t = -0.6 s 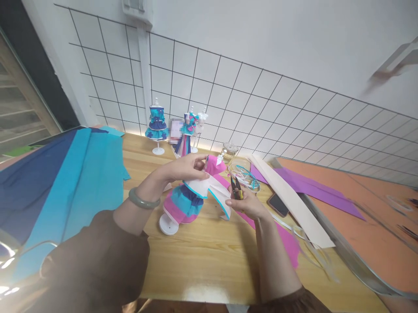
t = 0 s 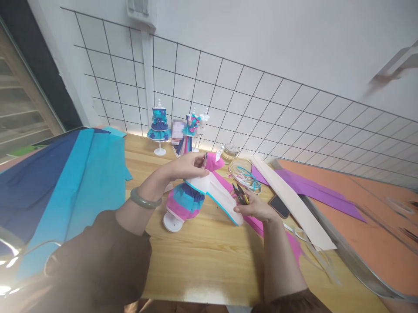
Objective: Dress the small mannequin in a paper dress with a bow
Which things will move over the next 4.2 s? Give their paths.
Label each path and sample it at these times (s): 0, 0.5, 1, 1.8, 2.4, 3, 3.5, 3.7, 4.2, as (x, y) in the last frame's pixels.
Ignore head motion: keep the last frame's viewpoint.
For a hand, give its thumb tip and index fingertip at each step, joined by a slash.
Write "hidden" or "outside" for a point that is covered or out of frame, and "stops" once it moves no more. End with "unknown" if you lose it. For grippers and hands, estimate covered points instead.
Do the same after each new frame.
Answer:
small mannequin in pink, white and blue paper dress: (193, 190) (193, 186) (197, 182) (205, 184) (209, 187) stops
yellow and black thread snips: (241, 195) (256, 175) (222, 199) (228, 200) (229, 197) (229, 199) (229, 199) (230, 200) (232, 201)
pale pink paper offcut with blue trim: (228, 205) (223, 193) (227, 181) (230, 178) (236, 179) (234, 178) hidden hidden hidden
left hand: (208, 175)/(214, 168) (208, 171)/(213, 164) (210, 165)/(218, 158) (218, 169)/(222, 150) (220, 169)/(224, 152) (221, 171)/(226, 156) (221, 170)/(226, 154) (222, 170)/(226, 154) (220, 169)/(225, 151)
right hand: (235, 210)/(231, 196) (248, 176)/(240, 176) (223, 184)/(213, 195) (230, 181)/(220, 209) (232, 180)/(217, 194) (232, 181)/(219, 197) stops

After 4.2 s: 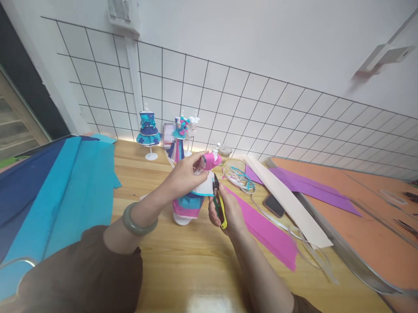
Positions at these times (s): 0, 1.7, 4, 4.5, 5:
small mannequin in pink, white and blue paper dress: (195, 191) (190, 183) (180, 186) stops
yellow and black thread snips: (219, 204) (242, 174) (233, 201) stops
pale pink paper offcut with blue trim: hidden (230, 174) (232, 184) stops
left hand: (207, 172)/(211, 153) (196, 164)/(199, 152) (187, 170)/(195, 159) stops
right hand: (219, 182)/(209, 200) (244, 176)/(238, 184) unknown

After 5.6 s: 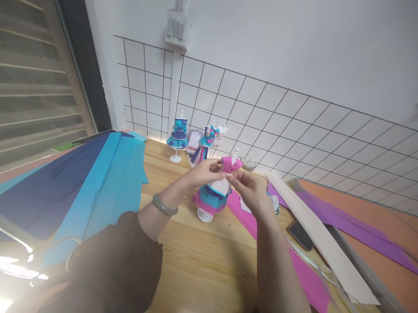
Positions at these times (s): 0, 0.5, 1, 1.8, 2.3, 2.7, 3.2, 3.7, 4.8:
small mannequin in pink, white and blue paper dress: (216, 190) (212, 190) (211, 190) (212, 191) (213, 191) (212, 186) (212, 196) (211, 194) (213, 201)
left hand: (231, 176)/(234, 166) (222, 178)/(227, 173) (220, 179)/(229, 171) (223, 179)/(231, 170) (225, 178)/(229, 172) (222, 171)/(224, 158) (218, 170)/(217, 164) (218, 168)/(218, 163) (226, 184)/(233, 172)
right hand: (229, 175)/(231, 183) (222, 182)/(221, 183) (221, 182)/(217, 181) (224, 179)/(223, 183) (225, 178)/(227, 184) (232, 175)/(232, 180) (226, 185)/(218, 177) (220, 187)/(212, 187) (228, 182)/(235, 188)

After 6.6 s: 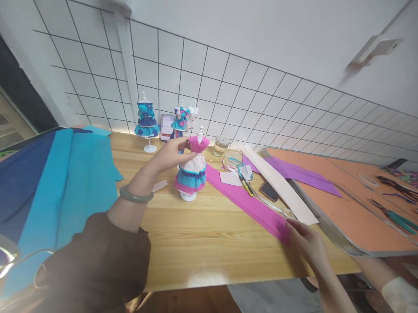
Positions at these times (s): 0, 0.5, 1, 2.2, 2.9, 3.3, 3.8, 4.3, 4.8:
long white ribbon: (290, 216) (295, 220) (299, 213) (256, 223) (266, 223) (269, 230) (241, 222) (236, 224) (231, 225)
left hand: (198, 154)/(202, 144) (200, 160)/(203, 141) (199, 152)/(195, 118) (246, 242)/(245, 226) (245, 239)/(247, 227) (243, 218)/(242, 206) (240, 199)/(239, 203) (237, 205)/(236, 202) (238, 205)/(237, 204)
right hand: (287, 225)/(284, 223) (291, 224)/(291, 224) (295, 220)/(294, 226) (256, 187)/(255, 191) (253, 183)/(254, 185) (257, 187)/(255, 185) (237, 204)/(239, 195) (233, 205)/(234, 195) (234, 208)/(231, 196)

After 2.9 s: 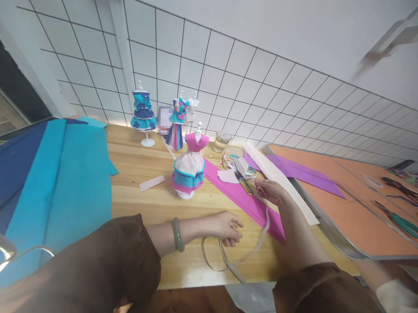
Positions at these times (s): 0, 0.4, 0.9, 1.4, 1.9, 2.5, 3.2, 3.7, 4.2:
yellow and black thread snips: (244, 183) (244, 183) (244, 183) (244, 183) (244, 183) (244, 183) (244, 183) (242, 192) (247, 194)
long white ribbon: (266, 226) (269, 237) (239, 229) (233, 229) (228, 230) (228, 232) (225, 232) (219, 233) (219, 233)
left hand: (242, 240)/(245, 227) (242, 218)/(240, 205) (239, 199)/(238, 203) (235, 204)/(235, 201) (236, 205)/(235, 203) (235, 207)/(230, 197) (232, 201)/(231, 202) (230, 197)/(230, 200) (228, 201)/(228, 195)
right hand: (253, 182)/(254, 183) (258, 187)/(255, 184) (236, 203)/(238, 194) (231, 204)/(233, 194) (232, 207)/(229, 195) (232, 206)/(228, 195) (234, 205)/(228, 197) (247, 191)/(247, 182) (254, 193)/(250, 185)

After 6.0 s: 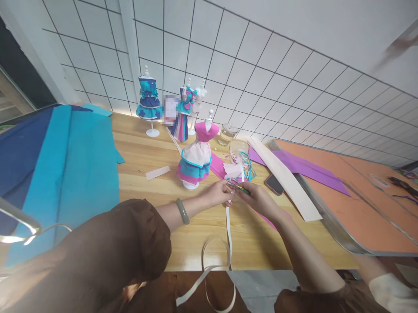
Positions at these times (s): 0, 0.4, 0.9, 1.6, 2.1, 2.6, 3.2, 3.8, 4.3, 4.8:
yellow and black thread snips: (240, 187) (240, 187) (235, 189) (239, 183) (244, 190) (243, 190) (242, 191) (243, 197) (245, 206) (245, 206)
left hand: (236, 197)/(235, 190) (237, 198)/(238, 190) (239, 191)/(235, 191) (236, 195)/(238, 189) (233, 196)/(236, 188) (232, 197)/(238, 188) (233, 198)/(238, 186) (235, 193)/(241, 182) (247, 167)/(252, 158) (242, 159)/(248, 153)
right hand: (237, 191)/(237, 196) (238, 191)/(234, 191) (238, 192)/(234, 190) (239, 189)/(238, 182) (248, 192)/(252, 202) (244, 190)/(250, 200) (243, 189)/(250, 200) (240, 196)/(241, 195) (255, 173)/(248, 172) (249, 156)/(249, 154)

